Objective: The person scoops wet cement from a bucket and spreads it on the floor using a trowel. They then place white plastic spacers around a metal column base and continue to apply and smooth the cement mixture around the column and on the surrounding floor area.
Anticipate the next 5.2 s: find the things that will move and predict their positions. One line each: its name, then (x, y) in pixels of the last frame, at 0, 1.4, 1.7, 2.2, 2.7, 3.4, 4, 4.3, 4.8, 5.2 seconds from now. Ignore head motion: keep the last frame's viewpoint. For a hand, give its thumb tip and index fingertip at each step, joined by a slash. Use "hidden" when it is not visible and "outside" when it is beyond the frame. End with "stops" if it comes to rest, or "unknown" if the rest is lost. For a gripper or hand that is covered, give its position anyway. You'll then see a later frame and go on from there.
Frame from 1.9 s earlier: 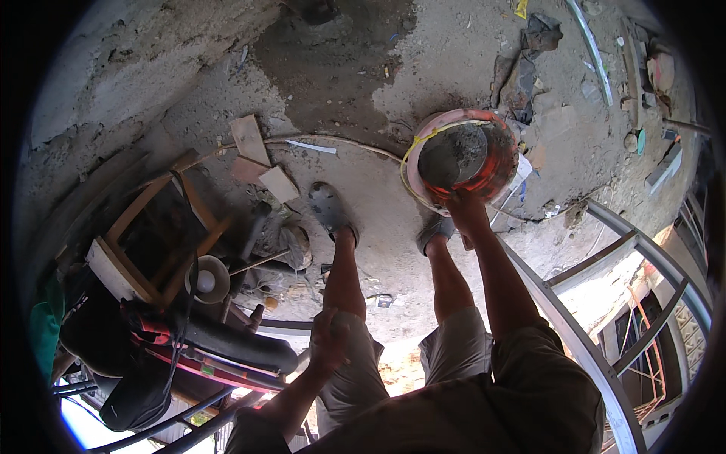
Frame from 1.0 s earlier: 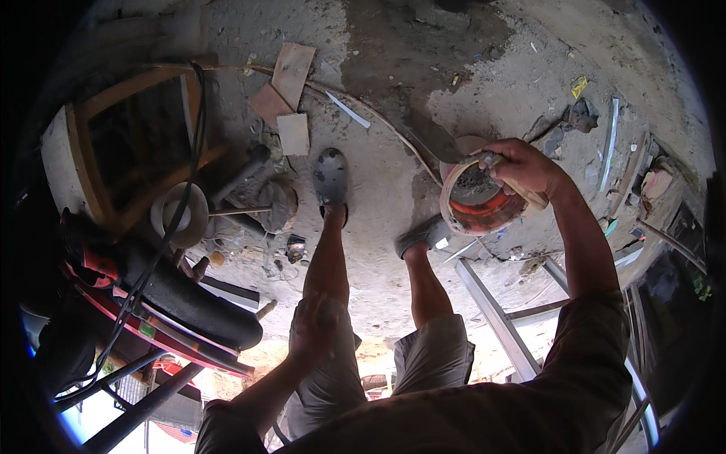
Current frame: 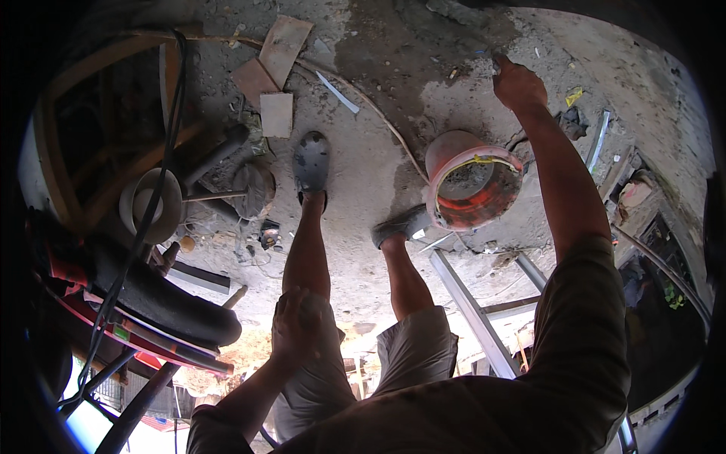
wooden-handled steel trowel: (479, 39) (483, 63) (479, 37) (490, 66) (419, 29) (414, 4) (401, 11) outside (419, 20) (413, 9)
left hand: (316, 313)/(303, 289) (317, 313)/(305, 291) (319, 313)/(307, 290) (326, 321)/(320, 304) (318, 313)/(306, 289) (313, 307)/(299, 282) stops
right hand: (505, 75)/(499, 59) (511, 101)/(508, 81) (516, 72)/(512, 53) (496, 112)/(498, 86) (404, 55)/(416, 50) (387, 27)/(397, 23) (371, 40)/(385, 35) (385, 17)/(397, 14) (391, 49)/(398, 44) (394, 31)/(407, 28)

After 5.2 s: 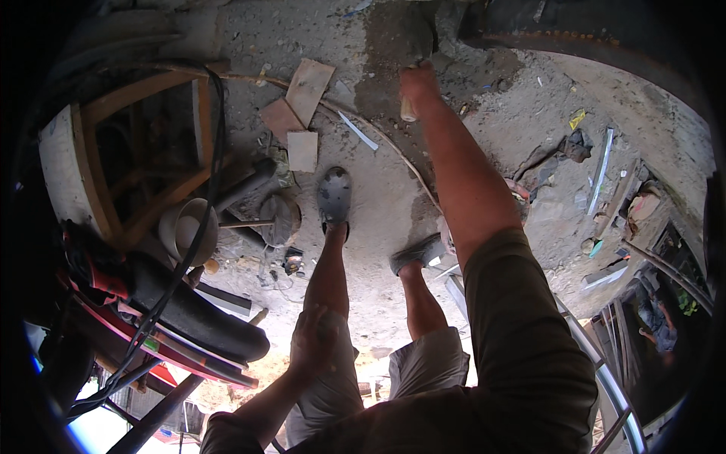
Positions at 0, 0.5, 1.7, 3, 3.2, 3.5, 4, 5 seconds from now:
wooden-handled steel trowel: (419, 51) (407, 53) (420, 81) (414, 80) (413, 79) (456, 82) (496, 67) (488, 119)
right hand: (403, 74)/(414, 69) (392, 72)/(401, 69) (404, 116)/(410, 114) (373, 102)/(378, 99) (379, 109)/(386, 108) (428, 108)/(433, 106) (488, 92)/(496, 86) (476, 160)/(482, 148)

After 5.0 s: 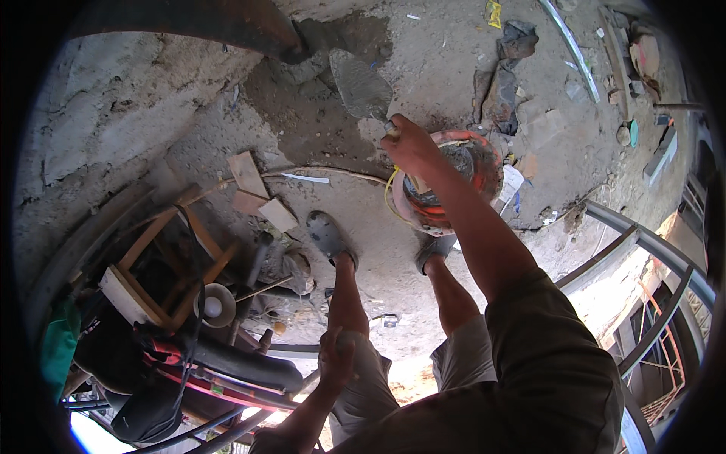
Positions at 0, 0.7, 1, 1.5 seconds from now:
wooden-handled steel trowel: (370, 96) (473, 175) (439, 184) (450, 196)
right hand: (382, 141)/(393, 123) (476, 209)/(481, 200) (456, 215)/(460, 206) (457, 231)/(458, 211)

